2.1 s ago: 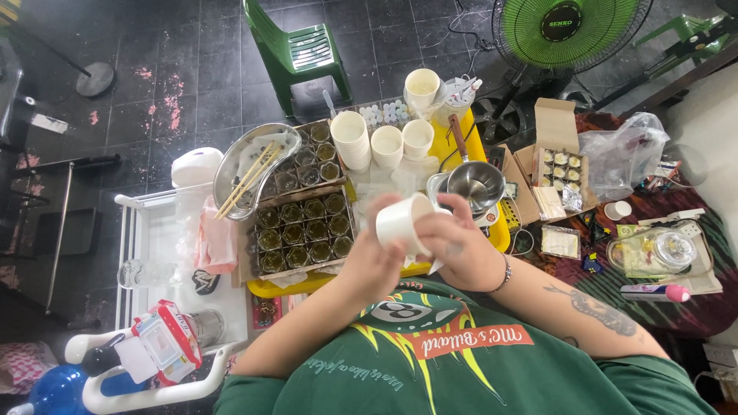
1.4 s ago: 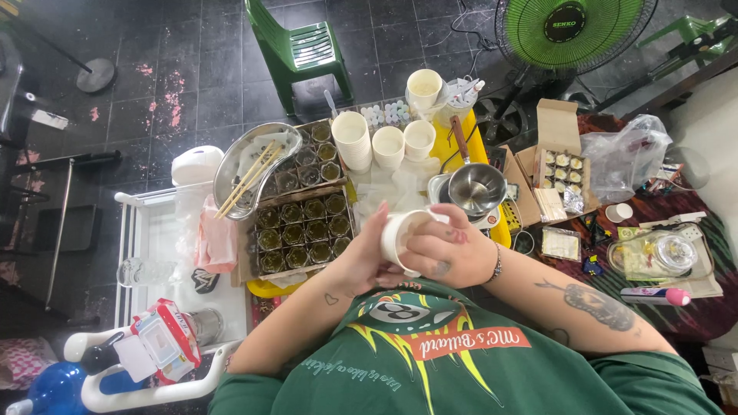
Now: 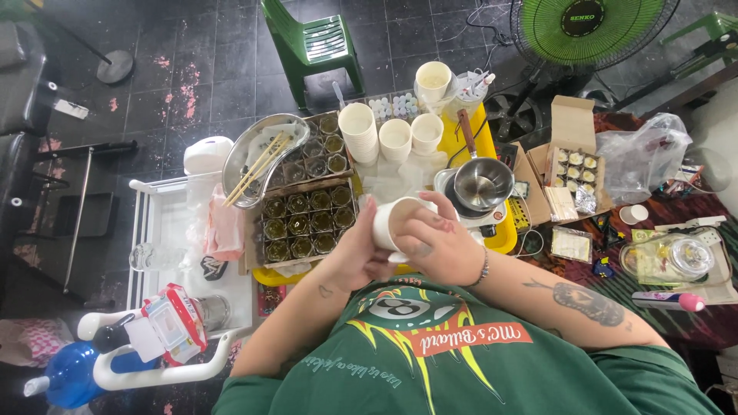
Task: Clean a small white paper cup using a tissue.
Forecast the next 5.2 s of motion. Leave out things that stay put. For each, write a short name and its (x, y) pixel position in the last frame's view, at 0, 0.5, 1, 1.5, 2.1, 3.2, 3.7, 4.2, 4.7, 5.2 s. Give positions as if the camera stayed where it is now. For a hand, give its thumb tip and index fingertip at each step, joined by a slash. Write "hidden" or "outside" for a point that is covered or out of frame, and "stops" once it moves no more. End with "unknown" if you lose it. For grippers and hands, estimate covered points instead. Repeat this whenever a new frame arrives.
small white paper cup: (400, 224) (423, 257) (437, 245) (422, 216) (419, 226) (437, 235) (400, 135) (389, 131) stops
crumpled white tissue: (399, 256) (437, 209) (439, 207) (422, 179) (405, 188) (440, 204) (500, 218) (512, 236) (517, 236) (517, 240)
left hand: (365, 198)/(405, 224) (410, 267)/(409, 231) (424, 246)/(417, 255) (410, 222)/(418, 212) (433, 253)/(425, 221) (429, 255)/(437, 264) (405, 159)/(409, 153) (400, 151)/(399, 140) (426, 150)/(431, 139) (437, 142)/(437, 137)
right hand: (406, 255)/(400, 244) (432, 246)/(426, 254) (455, 196)/(443, 184) (439, 205)/(429, 187) (421, 235)/(411, 194) (458, 238)/(411, 215) (531, 220)/(516, 212) (548, 231)/(526, 228) (548, 229)/(528, 228) (552, 231)/(525, 234)

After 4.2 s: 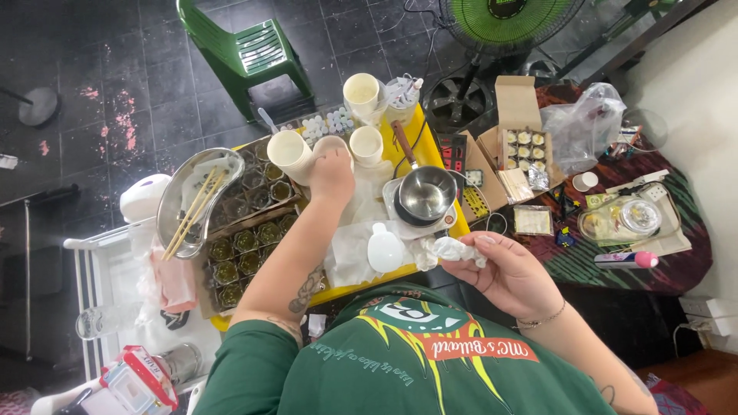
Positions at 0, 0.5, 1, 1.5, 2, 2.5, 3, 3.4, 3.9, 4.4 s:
small white paper cup: (366, 143) (366, 143) (369, 139) (362, 146) (366, 210) (369, 248) (368, 264) (376, 289) (378, 282) (387, 280)
crumpled white tissue: (453, 250) (458, 249) (460, 253) (471, 200) (380, 174) (362, 201) (375, 218) (352, 245) (368, 243) (370, 237)
left hand: (345, 169)/(342, 158) (369, 165)/(372, 153) (379, 155)/(378, 151) (378, 165)/(374, 165) (389, 242)/(384, 232) (373, 270)/(366, 260) (373, 290)/(370, 284) (383, 324)/(380, 281) (385, 299)/(387, 286) (376, 312)/(383, 307)
right hand: (486, 240)/(465, 241) (487, 238)/(467, 240) (490, 239)/(466, 246) (499, 203)/(477, 194) (397, 209)/(380, 181) (405, 221)/(375, 205) (397, 260)/(377, 231) (386, 256)/(365, 247) (379, 277)/(364, 260) (403, 237)/(381, 243)

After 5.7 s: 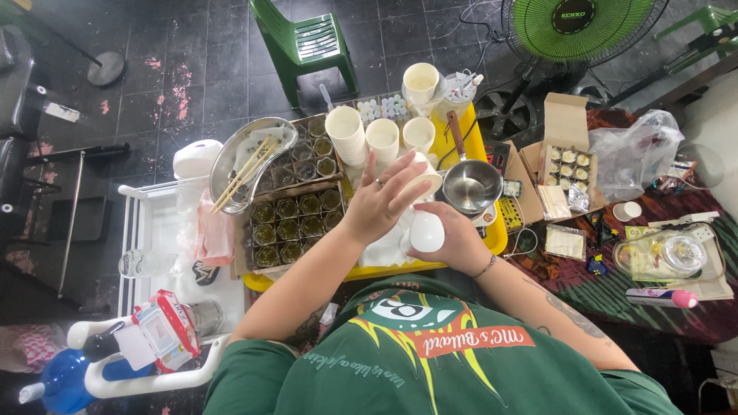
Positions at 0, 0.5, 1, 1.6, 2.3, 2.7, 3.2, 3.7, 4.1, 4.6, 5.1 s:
small white paper cup: (417, 181) (420, 179) (398, 178) (418, 230) (409, 225) (404, 236) (391, 228) (400, 228) (393, 212) (399, 211) (403, 247)
crumpled white tissue: hidden hidden (466, 223) (452, 236) (433, 255) (440, 223) hidden hidden hidden hidden (426, 220)
left hand: (407, 189)/(429, 183) (413, 197)/(425, 177) (401, 199)/(380, 153) (423, 258)/(425, 198) (426, 253)/(414, 213) (392, 222)/(412, 210) (396, 240)/(387, 201) (376, 203)/(406, 206) (371, 206)/(386, 190) (411, 240)/(379, 192) (373, 213)/(415, 223)
right hand: (410, 254)/(417, 208) (415, 256)/(423, 205) (460, 238)/(453, 206) (443, 244)/(427, 238) (448, 238)/(429, 226) (414, 282)/(403, 254) (402, 294)/(388, 243) (427, 246)/(405, 248) (393, 247)/(384, 234) (405, 235)/(401, 226) (418, 270)/(400, 265)

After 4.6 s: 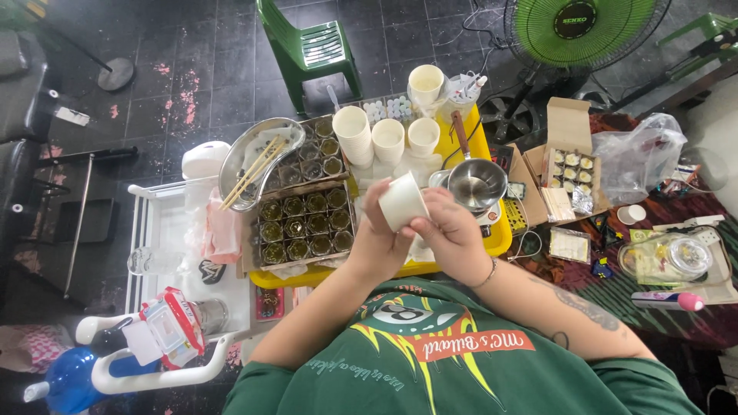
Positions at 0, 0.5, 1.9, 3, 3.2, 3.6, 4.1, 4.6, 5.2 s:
small white paper cup: (402, 202) (405, 241) (348, 210) (316, 201) (309, 196) (314, 226) (349, 217) (415, 144) (393, 130)
crumpled white tissue: hidden (428, 213) hidden hidden hidden hidden (403, 228) (503, 206) (510, 202)
left hand: (414, 230)/(383, 184) (376, 207)/(417, 217) (315, 200)/(349, 187) (277, 204)/(333, 188) (331, 224)/(302, 178) (302, 192)/(339, 213) (327, 228)/(351, 193) (426, 167)/(409, 132) (405, 147)/(388, 135)
right hand: (408, 226)/(404, 218) (421, 262)/(403, 257) (355, 250)/(344, 233) (329, 235)/(322, 228) (329, 207)/(324, 205) (334, 254)/(299, 244) (425, 228)/(419, 225) (522, 199)/(506, 200) (527, 190)/(510, 195)

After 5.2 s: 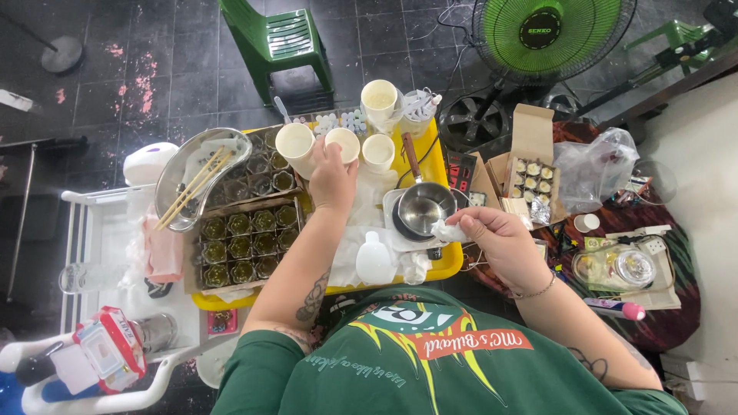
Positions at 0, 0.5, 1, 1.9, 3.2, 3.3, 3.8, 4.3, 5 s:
small white paper cup: (378, 151) (378, 151) (375, 144) (352, 184) (340, 199) (340, 200) (365, 199) stops
crumpled white tissue: (449, 232) (448, 234) (449, 244) (417, 273) hidden hidden hidden hidden hidden
white spray bottle: (375, 261) (375, 261) (375, 261) (375, 261) (380, 250) (380, 250) (379, 252) (379, 252) (382, 247)
left hand: (356, 161)/(338, 149) (382, 164)/(385, 149) (383, 161)/(383, 155) (356, 203)/(352, 201) (348, 214)/(308, 169) (345, 215)/(313, 171) (369, 215)/(352, 186) stops
right hand: (465, 221)/(449, 224) (467, 225)/(451, 227) (468, 239)/(452, 239) (414, 271)/(405, 221) (372, 275)/(377, 221) (372, 275)/(377, 221) (372, 273)/(377, 223) (373, 273)/(374, 234) (374, 273)/(381, 218)

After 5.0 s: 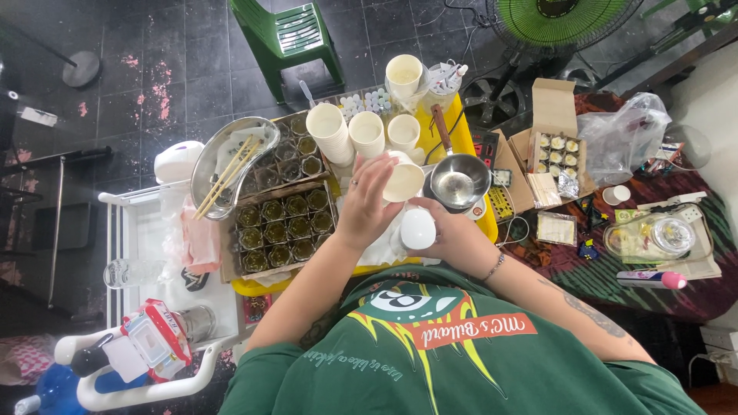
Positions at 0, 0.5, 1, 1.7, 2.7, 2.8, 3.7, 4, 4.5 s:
small white paper cup: (401, 180) (399, 203) (387, 214) (372, 234) (373, 212) (375, 204) (323, 228) stops
crumpled white tissue: hidden (462, 191) (438, 201) (406, 214) hidden hidden hidden hidden hidden
white spray bottle: (417, 228) hidden hidden hidden hidden hidden (385, 215) stops
left hand: (404, 199)/(392, 166) (415, 238)/(384, 158) (384, 217)/(382, 191) (345, 197)/(369, 206) (345, 219)/(371, 188) (391, 246)/(354, 191) (350, 261)/(308, 229) (302, 234)/(329, 201) (350, 261)/(304, 225)
right hand: (411, 255)/(413, 199) (459, 210)/(465, 176) (406, 239)/(394, 240) (402, 253)/(370, 246) (402, 238)/(390, 237) (392, 236)/(383, 223) (334, 256)/(329, 244) (315, 266)/(307, 240) (335, 242)/(333, 236)

